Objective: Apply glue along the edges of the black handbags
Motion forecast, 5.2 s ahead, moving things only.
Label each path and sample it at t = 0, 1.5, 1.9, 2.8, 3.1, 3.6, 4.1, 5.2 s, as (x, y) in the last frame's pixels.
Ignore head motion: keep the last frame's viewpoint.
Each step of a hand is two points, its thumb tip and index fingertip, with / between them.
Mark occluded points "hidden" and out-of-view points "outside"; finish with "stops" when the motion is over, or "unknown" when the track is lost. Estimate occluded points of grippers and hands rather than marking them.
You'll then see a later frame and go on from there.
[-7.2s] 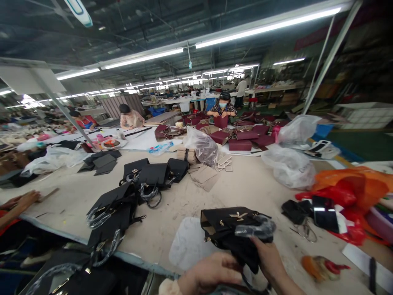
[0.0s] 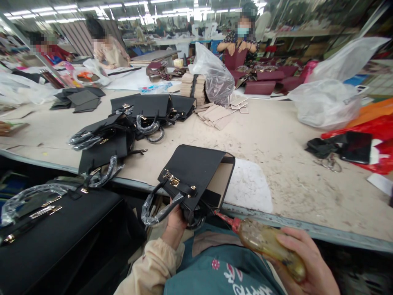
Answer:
black handbag: (195, 180) (196, 180) (195, 179) (196, 180) (195, 180) (196, 179) (199, 177) (216, 165)
glue bottle with red nozzle: (267, 244) (264, 240) (262, 232) (254, 240) (256, 224) (255, 244) (256, 211) (263, 214)
left hand: (184, 196)/(184, 193) (183, 195)/(183, 190) (184, 196)/(181, 189) (182, 194)/(180, 190) (182, 194)/(177, 190) (184, 191)/(177, 182) (188, 185)/(182, 177) (207, 160)/(204, 156)
right hand: (274, 254)/(278, 240) (277, 251)/(276, 239) (278, 242)/(269, 231) (272, 251)/(259, 242) (270, 233)/(263, 224) (271, 257)/(264, 247) (265, 219)/(262, 209) (265, 223)/(272, 213)

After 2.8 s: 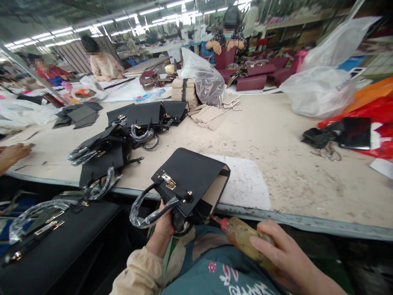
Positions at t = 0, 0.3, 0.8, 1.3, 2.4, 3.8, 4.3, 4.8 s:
black handbag: (190, 184) (189, 184) (189, 183) (192, 181) (207, 168) (228, 160) (237, 159) (246, 158)
glue bottle with red nozzle: (247, 240) (250, 223) (249, 244) (251, 210) (256, 213) (264, 197) (275, 204) (271, 207)
left hand: (177, 199)/(175, 195) (176, 200)/(172, 195) (177, 197)/(171, 187) (180, 190)/(176, 182) (196, 164)/(194, 160) (223, 144)/(220, 141) unknown
right hand: (266, 250)/(250, 242) (265, 232)/(255, 223) (267, 256)/(256, 247) (260, 218)/(256, 208) (260, 221)/(265, 211) (265, 204)/(269, 195) (278, 212)/(283, 203) (279, 216)/(277, 205)

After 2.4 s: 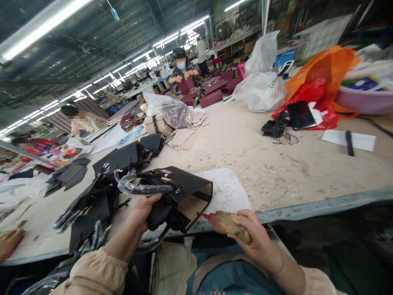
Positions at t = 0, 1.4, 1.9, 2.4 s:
black handbag: (177, 195) (193, 181) (202, 177) (210, 173)
glue bottle with red nozzle: (228, 225) (237, 205) (247, 208) (245, 212)
left hand: (165, 196)/(163, 191) (183, 170)/(182, 166) unknown
right hand: (234, 233)/(233, 221) (240, 211)/(240, 201) (253, 216)/(251, 205) (255, 219)/(248, 210)

